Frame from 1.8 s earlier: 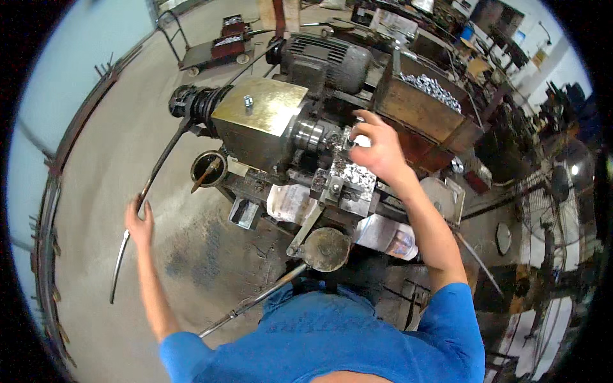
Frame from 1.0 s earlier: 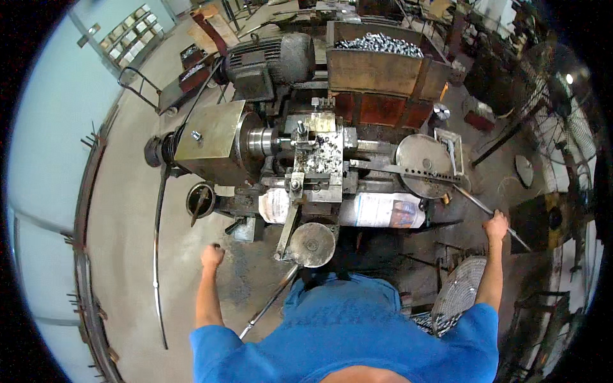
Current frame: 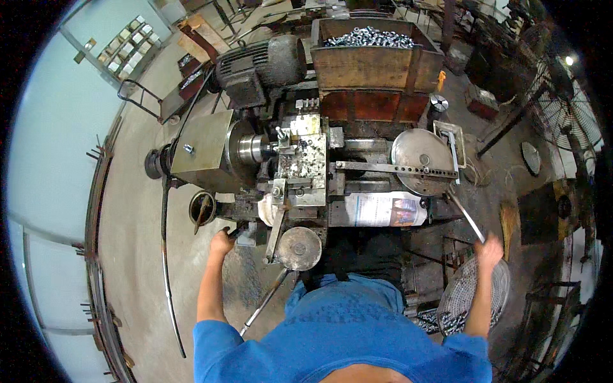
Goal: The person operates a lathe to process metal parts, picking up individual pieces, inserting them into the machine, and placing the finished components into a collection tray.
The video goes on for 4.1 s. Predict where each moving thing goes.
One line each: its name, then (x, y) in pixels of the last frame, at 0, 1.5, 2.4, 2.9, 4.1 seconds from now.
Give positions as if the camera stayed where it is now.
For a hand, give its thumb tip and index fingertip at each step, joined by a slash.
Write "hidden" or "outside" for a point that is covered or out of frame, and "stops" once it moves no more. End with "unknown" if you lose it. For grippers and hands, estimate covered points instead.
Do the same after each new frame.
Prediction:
long dark-and-silver clamping lever: (164, 260) (182, 261) (169, 219) (169, 219) (185, 267)
long steel feed lever: (481, 237) (501, 210) stops
small metal part: hidden hidden hidden (463, 316) (287, 137)
left hand: (233, 236)/(228, 230) (192, 267)/(187, 269) (188, 250)/(188, 246) (183, 238)/(184, 237) (194, 272)/(182, 265)
right hand: (482, 243)/(491, 232) (277, 163)/(280, 153) (495, 281)/(500, 278) (464, 323)/(468, 318) (280, 163)/(281, 152)

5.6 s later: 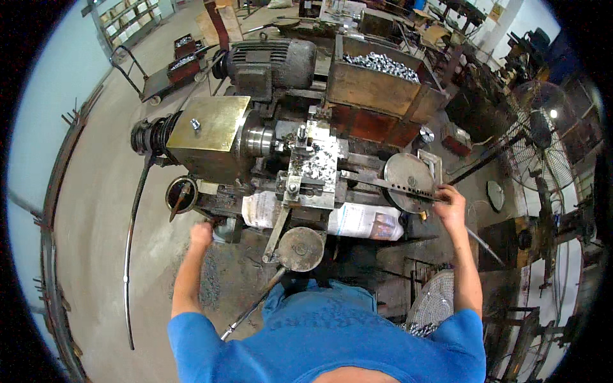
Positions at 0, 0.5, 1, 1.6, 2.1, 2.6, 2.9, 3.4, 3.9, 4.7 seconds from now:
long dark-and-silver clamping lever: (128, 244) (128, 244) (128, 244) (128, 244) (128, 244) (139, 231) (159, 238) (155, 221) (157, 224) (160, 229)
long steel feed lever: (476, 237) (460, 257) (427, 290) (470, 242) stops
small metal part: hidden hidden hidden hidden hidden hidden hidden hidden (438, 333) (440, 264)
left hand: (214, 234)/(210, 229) (197, 256)/(194, 251) (206, 249)/(205, 245) (225, 223)/(218, 214) (228, 232)/(219, 227) (141, 230)/(132, 231) (170, 242)/(165, 246) (167, 226)/(163, 223) (168, 214)/(163, 212) (173, 226)/(172, 229)
right hand: (438, 204)/(438, 196) (459, 264)/(467, 261) (424, 298)/(434, 295) (469, 243)/(483, 233) (445, 213)/(451, 200) (288, 160)/(289, 151) (294, 157)/(295, 148) (380, 180)/(380, 156) (440, 331)/(444, 335) (438, 274)/(441, 265)

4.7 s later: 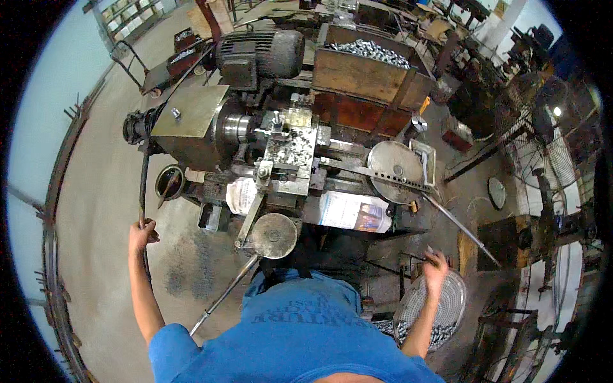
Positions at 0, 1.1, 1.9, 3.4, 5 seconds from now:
long dark-and-silver clamping lever: (142, 225) (132, 239) (124, 233) (124, 233) (144, 221)
small metal part: (428, 253) (264, 122) (261, 133) (261, 133) (349, 33)
left hand: (152, 221)/(152, 224) (129, 250)/(126, 247) (197, 219)/(197, 214) (212, 216)/(205, 222) (155, 221)/(155, 221)
right hand: (425, 264)/(429, 254) (256, 140)/(261, 132) (425, 207)/(429, 194) (458, 228)/(469, 217) (339, 74)/(339, 49)

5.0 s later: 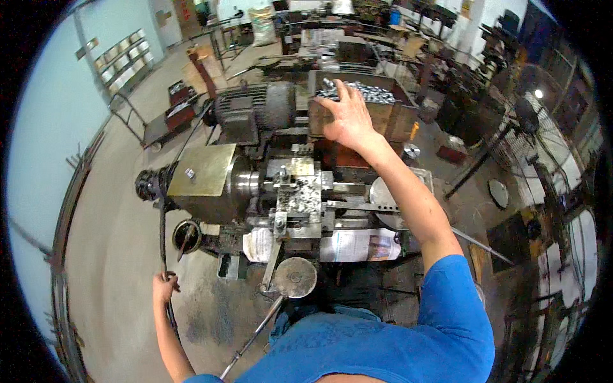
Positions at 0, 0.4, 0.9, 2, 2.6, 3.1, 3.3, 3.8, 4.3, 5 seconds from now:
long dark-and-silver clamping lever: (164, 278) (154, 262) (145, 246) (145, 246) (145, 246) (172, 289) (152, 294) (143, 293) stops
long steel feed lever: (479, 243) (479, 243) (479, 243) (479, 243) (479, 243) (479, 243) (479, 243) (479, 243) (467, 235) (433, 293)
small metal part: hidden hidden (456, 331) (308, 248) (264, 186) (259, 182) (258, 182) (264, 186) stops
left hand: (175, 277)/(174, 277) (178, 273)/(173, 273) (161, 276)/(158, 277) (306, 244)/(312, 249) (181, 251)/(183, 244) (176, 301)/(167, 297) (151, 303)/(149, 301) (181, 277)/(175, 273) (214, 276)/(210, 271) (219, 311)/(217, 307)
right hand: (327, 126)/(323, 102) (418, 289)/(423, 287) (457, 329)/(459, 332) (322, 271)/(311, 256) (277, 203)/(275, 193) (258, 192)/(265, 184) (258, 188)/(262, 182) (300, 197)/(296, 187) (458, 230)/(462, 216) (428, 309)/(440, 300)

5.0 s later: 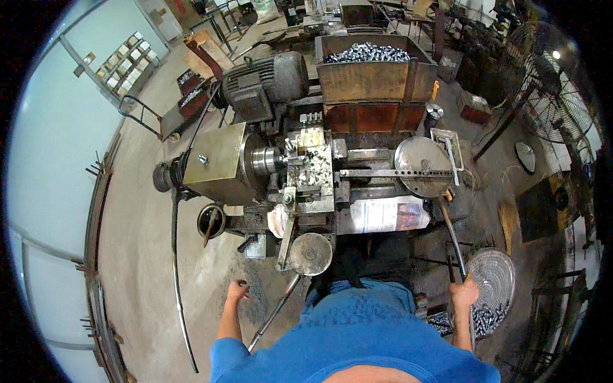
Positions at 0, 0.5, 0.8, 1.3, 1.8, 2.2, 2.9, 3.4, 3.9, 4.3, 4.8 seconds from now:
long dark-and-silver clamping lever: (175, 278) (175, 278) (175, 278) (175, 278) (175, 278) (175, 278) (185, 266) (181, 264) (177, 262) (187, 269) (194, 278)
long steel feed lever: (462, 268) (493, 231) (498, 203) stops
small metal part: (284, 160) (284, 160) (284, 160) (284, 160) (284, 160) (270, 160) hidden hidden hidden hidden hidden
small metal part: hidden hidden hidden hidden hidden hidden hidden hidden (491, 312) (483, 247) (280, 155)
left hand: (248, 288)/(246, 284) (246, 249)/(238, 243) (256, 248)/(249, 252) (255, 248)/(249, 252) (242, 250)/(235, 246) (168, 267)/(164, 270) (197, 259)/(191, 257) (209, 243)/(203, 241) (188, 255)/(187, 253) (195, 263)/(194, 265) (204, 288)/(190, 281)
right hand: (456, 286)/(468, 278) (494, 237)/(503, 228) (486, 197)/(495, 180) (447, 182)/(450, 162) (344, 171)/(338, 151) (285, 173)/(283, 165) (320, 104)/(318, 81) (458, 274)/(465, 270) (491, 311)/(491, 314) (482, 257)/(481, 251) (289, 172)/(288, 164)

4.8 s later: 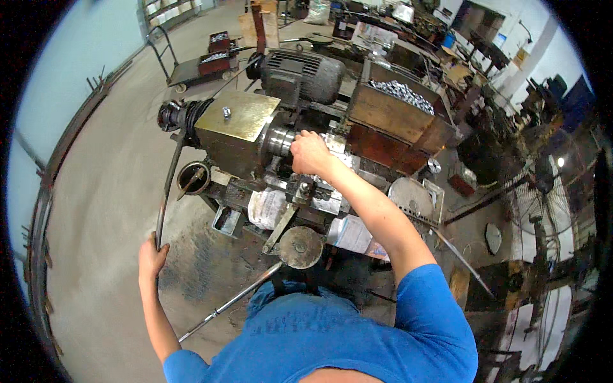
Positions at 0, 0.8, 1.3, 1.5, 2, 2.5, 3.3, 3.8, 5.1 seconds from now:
long dark-and-silver clamping lever: (159, 230) (124, 213) (133, 220) (133, 220) (133, 220) (133, 220) (133, 220) (142, 224) hidden
long steel feed lever: (465, 260) (465, 260) (468, 265) (464, 263) (423, 305) (418, 303) (463, 259) stops
small metal part: (296, 145) (292, 142) (297, 150) (297, 150) (297, 150) (297, 150) (297, 150) (283, 145) hidden
left hand: (166, 244)/(154, 231) (120, 223)/(118, 218) (213, 228)/(212, 220) (209, 223)/(207, 216) (192, 264)/(189, 262) (204, 227)/(201, 221) (217, 226)/(210, 220) (151, 229)/(140, 230) (176, 203)/(171, 208)
right hand: (302, 163)/(304, 155) (292, 149)/(293, 144) (427, 226)/(427, 217) (456, 255)/(464, 244) (419, 311)/(429, 309) (417, 309)/(428, 306) (406, 204)/(413, 188) (289, 164)/(289, 157) (412, 353)/(413, 353)

